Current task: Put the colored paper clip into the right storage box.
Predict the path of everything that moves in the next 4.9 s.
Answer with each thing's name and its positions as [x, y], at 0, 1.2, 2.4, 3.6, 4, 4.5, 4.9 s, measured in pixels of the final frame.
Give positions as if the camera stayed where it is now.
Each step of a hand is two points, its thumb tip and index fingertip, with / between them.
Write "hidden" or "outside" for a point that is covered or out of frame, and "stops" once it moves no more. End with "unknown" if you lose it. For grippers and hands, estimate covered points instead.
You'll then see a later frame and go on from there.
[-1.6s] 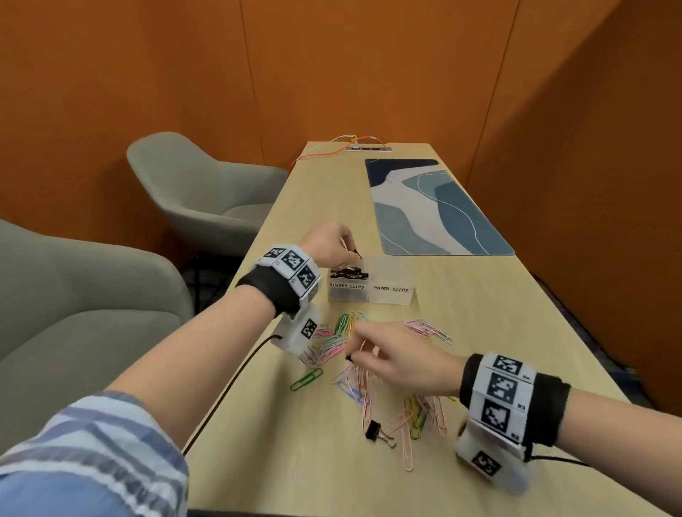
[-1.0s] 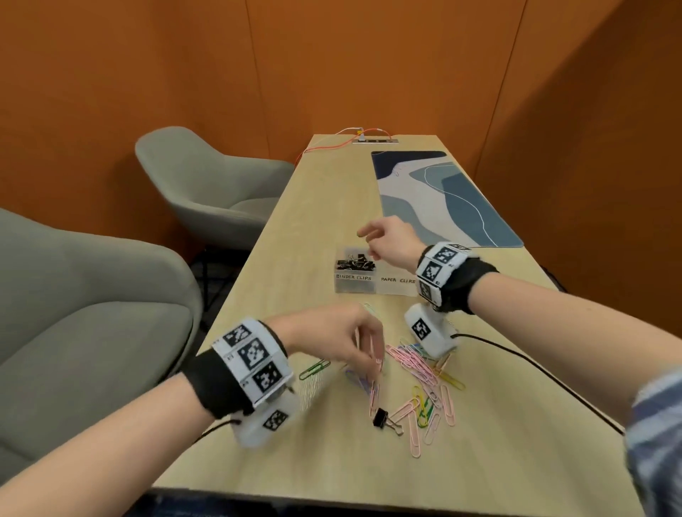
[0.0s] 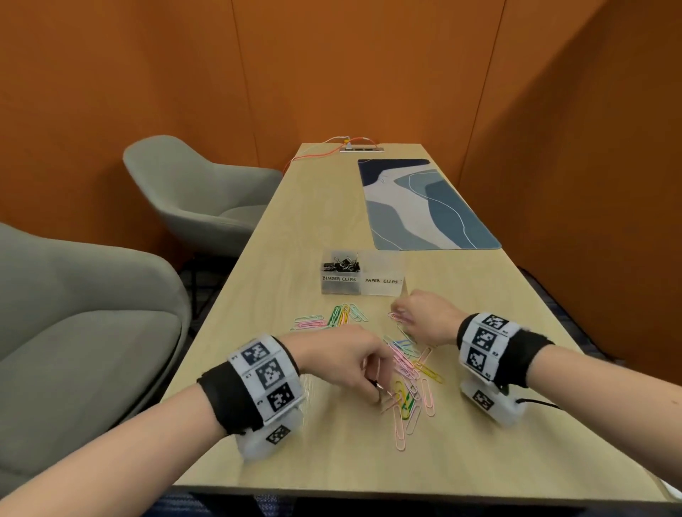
pink paper clip: [396, 317] [377, 238] hidden hidden hidden hidden hidden
bunch of green and yellow paper clips: [339, 316] hidden [351, 289] hidden hidden hidden hidden
bunch of pastel paper clips: hidden hidden hidden [327, 339] [336, 321] [343, 300] [363, 254]
bunch of pink paper clips: hidden hidden hidden hidden [374, 324] [391, 282] [380, 266]
left hand: [379, 398]/[387, 386] [351, 332]/[364, 302] [364, 277]/[374, 276] [313, 353]/[327, 314] [324, 314]/[330, 311] [337, 300]/[343, 294] [361, 261]/[363, 255]
right hand: [406, 322]/[400, 318] [382, 251]/[374, 238] [404, 333]/[393, 328] [372, 310]/[368, 297] [391, 318]/[383, 324] [386, 285]/[389, 287] [395, 258]/[383, 252]

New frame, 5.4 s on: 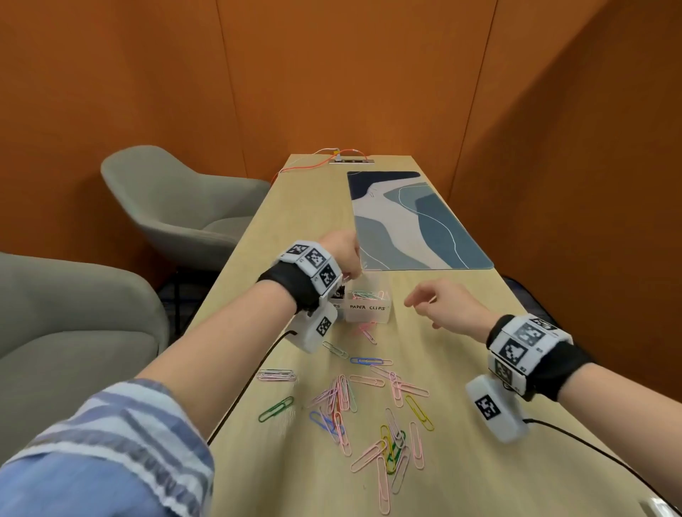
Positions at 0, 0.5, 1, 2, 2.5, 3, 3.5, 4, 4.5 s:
bunch of pink and blue paper clips: [369, 361] [369, 361] [360, 378] [370, 373] [371, 263] hidden hidden hidden hidden
bunch of pale pink paper clips: [277, 375] hidden hidden [330, 355] [336, 346] [341, 301] hidden hidden hidden
bunch of pink and blue paper clips: [331, 410] [331, 410] [331, 410] [331, 410] [331, 410] [331, 410] [331, 410] [340, 396] [351, 377]
left hand: [353, 275]/[352, 271] [353, 274]/[354, 280] [297, 414]/[310, 361] [316, 347]/[330, 342] [325, 344]/[343, 340] [347, 292]/[355, 285] [359, 275]/[366, 270] [338, 438]/[361, 370] [343, 381]/[347, 374]
right hand: [423, 305]/[406, 306] [361, 348]/[368, 341] [360, 394]/[361, 379] [377, 361]/[368, 368] [376, 269]/[368, 271] [406, 350]/[403, 340] [387, 390]/[383, 375] [390, 368]/[372, 367] [393, 342]/[381, 341]

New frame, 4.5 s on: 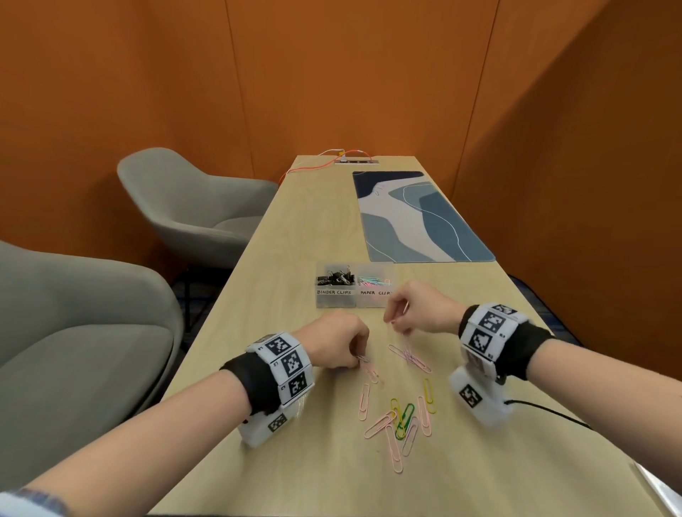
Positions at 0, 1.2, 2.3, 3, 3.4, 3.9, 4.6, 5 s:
green paper clip: [296, 384] [296, 384] [296, 384] [296, 384] [296, 384] [317, 382] hidden hidden
left hand: [355, 361]/[359, 354] [371, 261]/[380, 263] [309, 356]/[316, 361] [305, 362]/[318, 365] [341, 370]/[353, 357] [345, 363]/[347, 360] [366, 256]/[367, 260] [389, 442]/[368, 384]
right hand: [401, 325]/[390, 324] [383, 383]/[408, 375] [381, 352]/[363, 341] [383, 360]/[375, 364] [386, 357]/[371, 354] [391, 345]/[381, 345] [392, 261]/[389, 266] [411, 312]/[416, 320]

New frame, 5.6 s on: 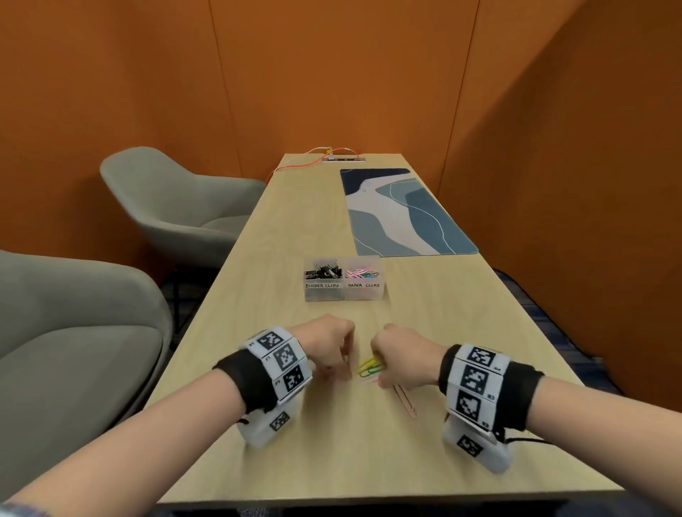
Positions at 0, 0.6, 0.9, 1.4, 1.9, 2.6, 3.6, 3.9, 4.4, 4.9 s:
bunch of green and yellow paper clips: [371, 368] [350, 337] [348, 338] hidden hidden hidden hidden hidden hidden hidden
bunch of pink paper clips: [341, 369] [337, 344] [330, 339] [345, 339] hidden hidden hidden hidden hidden hidden
left hand: [350, 382]/[349, 352] [326, 344]/[337, 338] [319, 333]/[331, 336] [348, 332]/[348, 331] [343, 323]/[350, 326] [354, 254]/[357, 253] [330, 361]/[307, 346] [319, 344]/[308, 345] [325, 344]/[325, 335] [361, 284]/[361, 280]
right hand: [382, 378]/[383, 362] [371, 347]/[362, 337] [369, 336]/[365, 338] [387, 274]/[385, 285] [391, 359]/[399, 348] [400, 361]/[381, 362] [378, 254]/[361, 246] [388, 286]/[371, 283] [391, 310]/[378, 303] [389, 323]/[379, 314]

